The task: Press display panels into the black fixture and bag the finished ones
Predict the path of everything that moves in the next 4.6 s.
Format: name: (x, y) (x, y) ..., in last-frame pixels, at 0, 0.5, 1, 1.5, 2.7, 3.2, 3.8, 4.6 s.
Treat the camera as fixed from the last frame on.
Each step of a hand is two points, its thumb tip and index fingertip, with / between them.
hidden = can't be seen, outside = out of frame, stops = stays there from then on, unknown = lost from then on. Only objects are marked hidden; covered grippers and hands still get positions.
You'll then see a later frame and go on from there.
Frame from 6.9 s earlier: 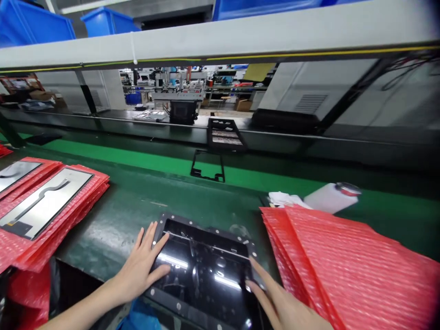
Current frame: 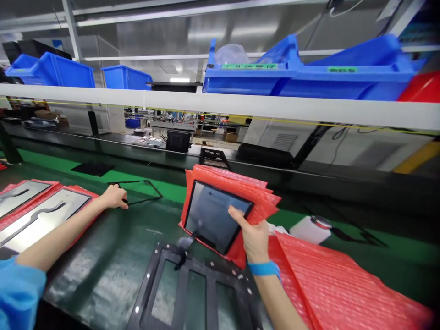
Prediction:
stack of display panels: (216, 216) (241, 206) (248, 216) (219, 214) (223, 223) (230, 220) stops
bunch of red bubble bags: (230, 202) (262, 194) (271, 202) (234, 199) (238, 199) (247, 196) (248, 196) (262, 189)
thin black plastic frame: (135, 192) (145, 259) (191, 307) (192, 292) stops
left hand: (131, 188)/(129, 188) (109, 296)/(119, 274) outside/(167, 321) (178, 284)/(184, 259) (251, 188)/(243, 189) (257, 179)/(258, 181) (260, 186)/(252, 184) (255, 191)/(272, 176)
right hand: (229, 209)/(235, 205) (254, 201)/(265, 198) (264, 210)/(273, 209) (235, 206)/(241, 201) (237, 214)/(251, 198) (241, 217)/(251, 206) (246, 219)/(258, 203) (248, 218)/(258, 205)

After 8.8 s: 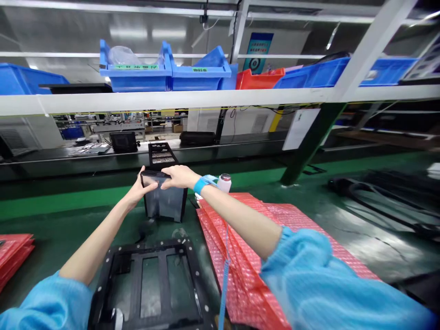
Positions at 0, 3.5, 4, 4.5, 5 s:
stack of display panels: (165, 195) (197, 219) stops
glossy black display panel: hidden (144, 267) (145, 270) (156, 281) (153, 284)
left hand: (158, 182)/(146, 165) (102, 299)/(110, 270) (103, 304)/(114, 273) (108, 319)/(116, 275) (114, 289)/(115, 270)

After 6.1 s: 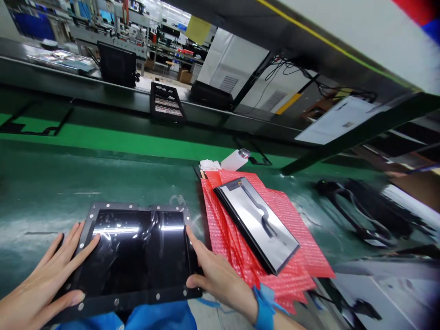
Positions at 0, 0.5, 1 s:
left hand: (81, 275)/(93, 240) (97, 286)/(89, 242) (106, 288)/(84, 245)
right hand: (190, 277)/(188, 224) (187, 234)/(180, 221) (156, 219)/(140, 207)

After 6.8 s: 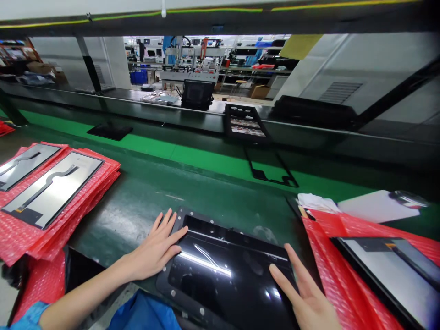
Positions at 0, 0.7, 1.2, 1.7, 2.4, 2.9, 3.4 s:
glossy black display panel: (230, 273) (233, 279) (231, 279) (226, 274) (224, 275) (220, 273) (217, 273)
left hand: (176, 245)/(188, 227) (179, 276)/(190, 230) (176, 276)/(189, 232) (182, 269)/(190, 231) (183, 256)/(189, 230) (176, 267)/(186, 237) (169, 263)/(181, 241)
right hand: (273, 263)/(288, 244) (276, 266)/(285, 256) (290, 276)/(278, 248) (289, 274)/(270, 242) (299, 279)/(274, 252) (296, 310)/(286, 274) outside/(279, 277)

